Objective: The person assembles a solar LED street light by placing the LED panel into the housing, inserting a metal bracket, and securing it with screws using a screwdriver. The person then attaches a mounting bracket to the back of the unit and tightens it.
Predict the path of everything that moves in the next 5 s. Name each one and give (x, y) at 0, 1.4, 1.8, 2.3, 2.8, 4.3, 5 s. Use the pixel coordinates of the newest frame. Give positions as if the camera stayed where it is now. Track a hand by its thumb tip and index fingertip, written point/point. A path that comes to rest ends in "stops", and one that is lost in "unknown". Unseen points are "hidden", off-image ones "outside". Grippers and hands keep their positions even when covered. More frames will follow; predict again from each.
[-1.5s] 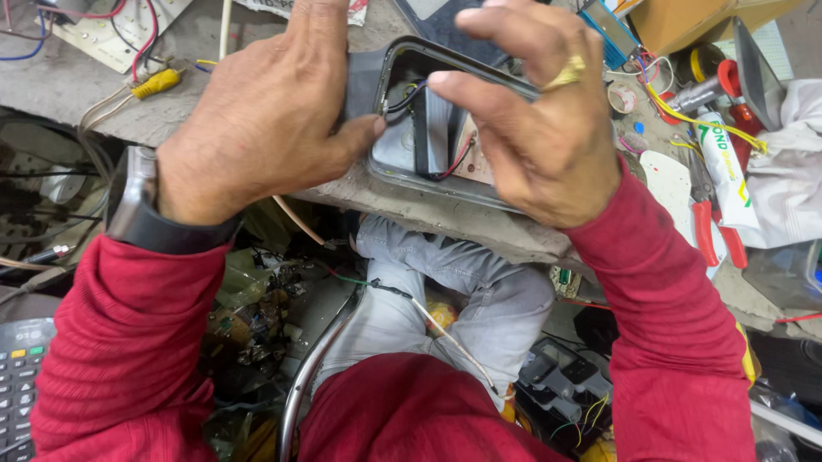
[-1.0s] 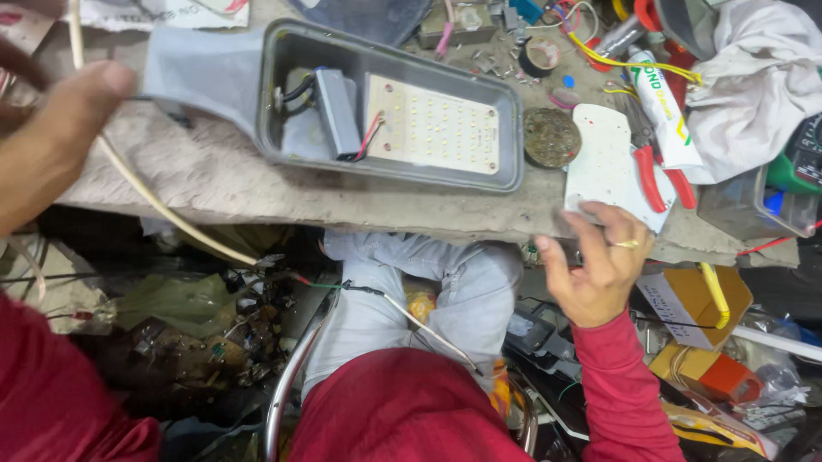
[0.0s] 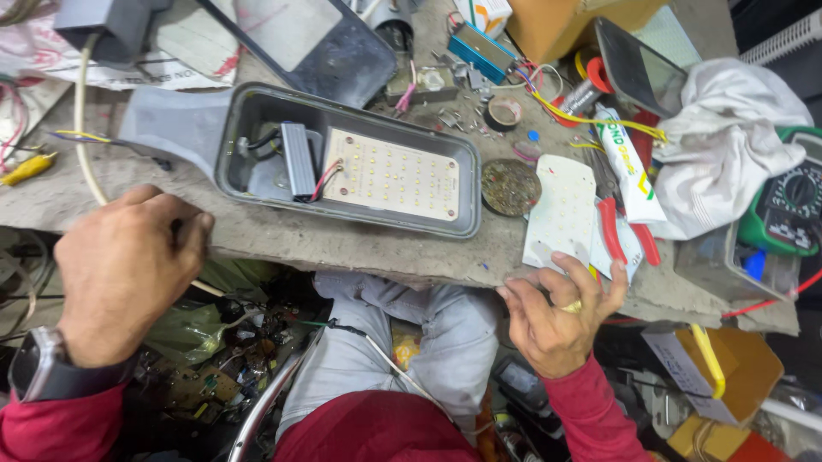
black-framed glass cover: (302, 36) outside (363, 224) (336, 288) (394, 287) (447, 326) (360, 397)
white cloth: (722, 144) (722, 144) (722, 144) (740, 159) (731, 287) (420, 398) (560, 246)
left hand: (207, 216)/(188, 221) (205, 253)/(196, 240) (314, 122)/(389, 133) (211, 279)/(402, 181) (297, 257)/(449, 191) outside/(515, 391) outside/(356, 289)
right hand: (505, 289)/(511, 284) outside (463, 187)/(435, 184) (737, 174)/(799, 118) (639, 332)/(697, 250) (406, 416)/(470, 353) unknown

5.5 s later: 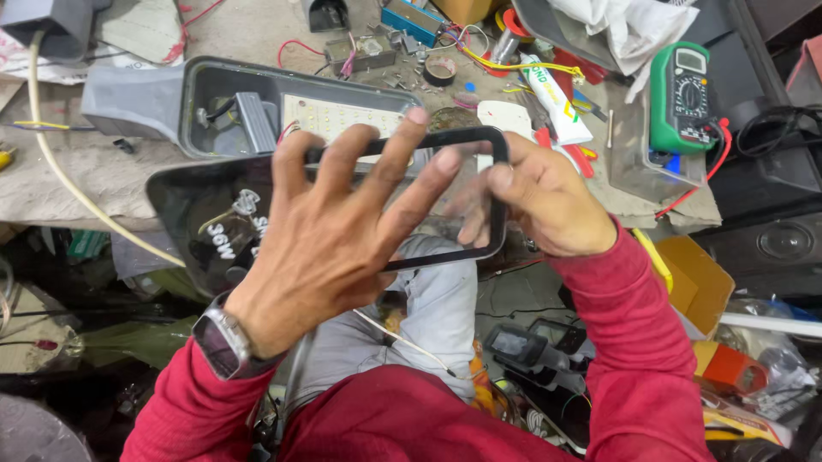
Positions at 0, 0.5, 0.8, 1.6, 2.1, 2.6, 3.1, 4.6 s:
grey street light housing with LED panel: (257, 109) (257, 109) (257, 109) (257, 109) (257, 109) (278, 129) (284, 152) (290, 147)
black-framed glass cover: (327, 208) (366, 109) (338, 117) (314, 132) (313, 124) (311, 135) (316, 150) (320, 148)
left hand: (372, 236)/(444, 153) (84, 91)/outside (74, 101)/(49, 66) (265, 137)/(246, 83) (279, 140)/(247, 76) (281, 160)/(243, 51) (259, 173)/(257, 110) (260, 162)/(248, 106)
right hand: (516, 173)/(478, 152) (482, 110)/(466, 117) (448, 97)/(437, 106) (412, 142)/(436, 100) (418, 143)/(424, 85) (420, 142)/(429, 110) (420, 146)/(440, 109) (418, 122)/(418, 111)

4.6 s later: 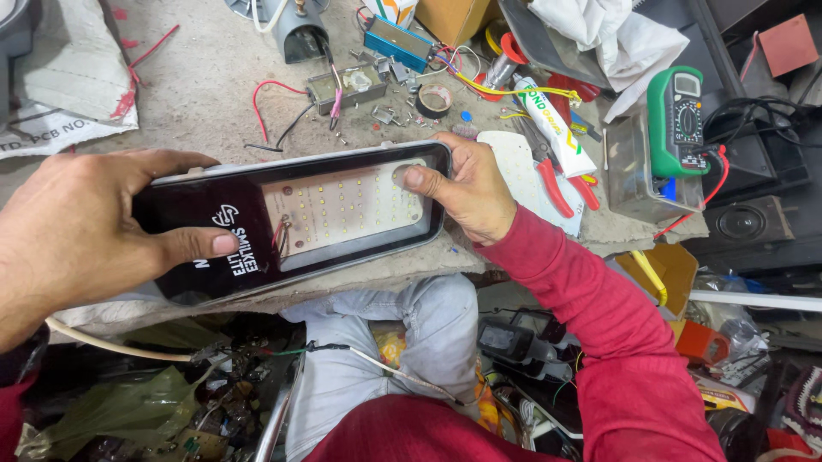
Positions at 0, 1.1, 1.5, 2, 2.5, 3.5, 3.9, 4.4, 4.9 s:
grey street light housing with LED panel: (257, 228) (240, 244) (220, 223) (236, 184) (217, 213) (214, 227) (220, 197) (218, 200) (219, 207)
black-framed glass cover: (293, 221) hidden hidden (299, 191) hidden hidden (340, 229) (346, 229) (172, 267)
small metal clip bracket: hidden hidden hidden hidden hidden (404, 141) (447, 122) (417, 192) (423, 192)
left hand: (222, 251)/(192, 176) (187, 271)/(179, 222) (297, 232)/(293, 188) (310, 197)/(288, 153) (326, 235)/(316, 206) (304, 236)/(317, 203) (318, 230)/(313, 208) (298, 227)/(305, 215) (311, 225)/(309, 220)
right hand: (408, 179)/(402, 159) (411, 241)/(410, 209) (409, 222)/(409, 186) (423, 110)/(411, 100) (407, 128)/(413, 117) (418, 159)/(415, 132) (470, 122)/(449, 113) (431, 173)/(422, 147) (415, 163)/(411, 148)

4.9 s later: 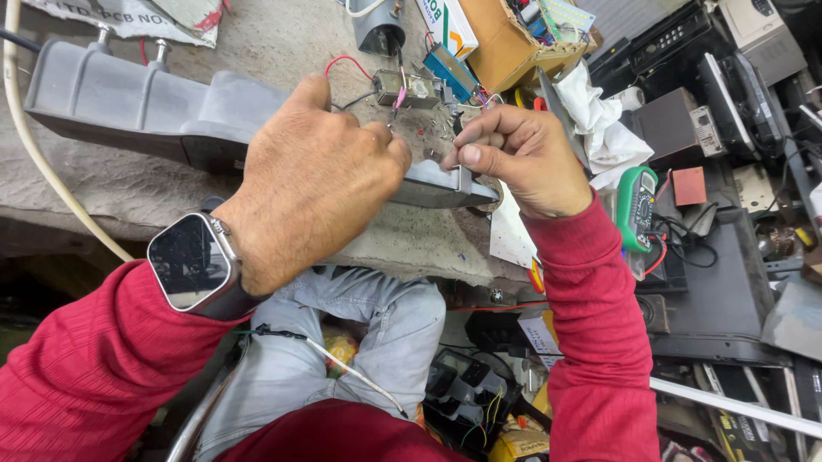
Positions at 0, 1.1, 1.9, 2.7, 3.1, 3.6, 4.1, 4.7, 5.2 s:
grey street light housing with LED panel: (250, 139) (239, 117) (241, 116) (246, 114) (248, 115) (253, 109) (295, 129) (319, 139) (273, 145)
black-framed glass cover: (231, 159) (254, 156) (249, 154) (241, 153) (256, 147) (276, 138) (295, 145) (410, 182) hidden
small metal clip bracket: (462, 180) (460, 169) (466, 173) (464, 176) (463, 179) (473, 128) (443, 171) (411, 214) (411, 214)
left hand: (370, 169)/(369, 164) (398, 209)/(452, 173) (405, 210)/(454, 172) (406, 206)/(460, 172) (408, 208)/(462, 176) (390, 159)/(466, 111) (389, 159)/(455, 119) (373, 164)/(369, 163) (370, 189)/(380, 176)
right hand: (466, 152)/(464, 141) (465, 142)/(459, 153) (460, 141)/(477, 158) (454, 145)/(479, 165) (453, 148)/(467, 161) (478, 143)/(479, 107) (440, 157)/(457, 144) (456, 191)/(470, 172) (426, 223)/(428, 210)

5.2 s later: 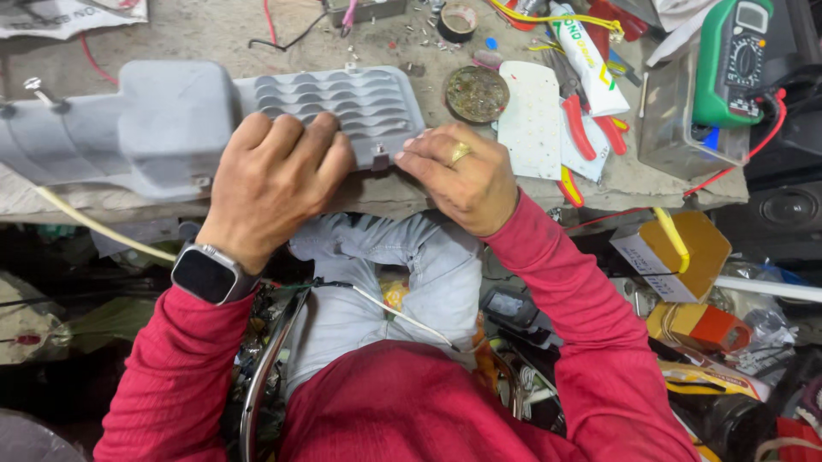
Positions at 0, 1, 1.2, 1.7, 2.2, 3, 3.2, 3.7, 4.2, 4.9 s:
grey street light housing with LED panel: (205, 128) (257, 130) (229, 133) (202, 136) (191, 135) (190, 141) (197, 136) (206, 141) (208, 145) (214, 136)
red-handled screwdriver: hidden (615, 29) (619, 46) outside (442, 1) (435, 5) (461, 8) (470, 20) (486, 40) (503, 45)
left hand: (327, 149)/(331, 132) (352, 162)/(332, 155) (333, 156)/(331, 153) (332, 161)/(329, 155) (330, 160)/(320, 167) (330, 164)/(319, 173) (332, 163)/(323, 171) (320, 179)/(322, 163) (358, 209)/(328, 180) (393, 174)/(353, 86)
right hand: (407, 170)/(399, 156) (614, 50)/(627, 39) (651, 76)/(661, 12) outside outside outside outside outside outside (518, 17)/outside

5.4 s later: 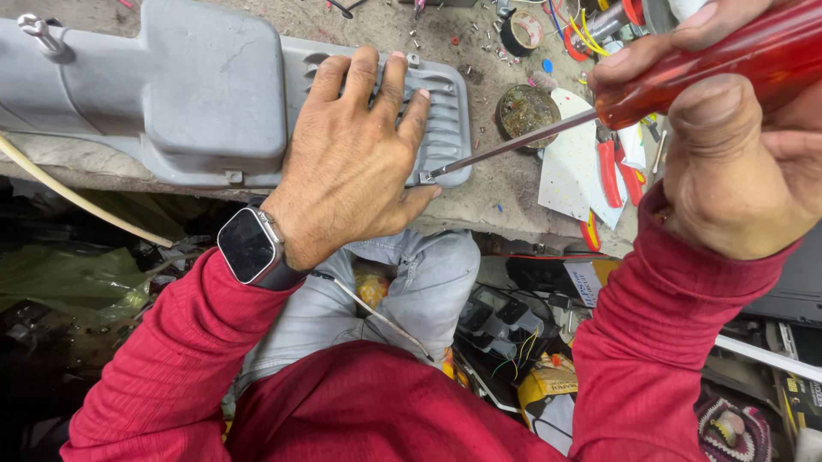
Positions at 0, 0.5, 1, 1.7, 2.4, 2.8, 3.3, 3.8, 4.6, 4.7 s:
grey street light housing with LED panel: (238, 100) (240, 106) (230, 109) (241, 109) (250, 113) (259, 111) (254, 120) (208, 130) (238, 184) (246, 193)
red-handled screwdriver: (629, 103) (589, 79) (577, 97) (585, 100) (588, 73) (625, 162) (590, 114) (757, 174) (632, 212) (632, 212)
left hand: (426, 189)/(410, 88) (427, 191)/(414, 90) (426, 191)/(410, 92) (431, 191)/(413, 92) (436, 190)/(414, 92) (439, 175)/(417, 80) (435, 186)/(411, 94) (407, 225)/(410, 119) (196, 259)/(176, 197) (225, 268)/(200, 214)
right hand: (694, 100)/(689, 52) (618, 6)/outside (636, 50)/(664, 59) (681, 41)/(687, 73) (708, 31)/(710, 94) (710, 162)/(735, 180) (752, 11)/(705, 12) outside (443, 228)/(488, 183) (368, 238)/(422, 151)

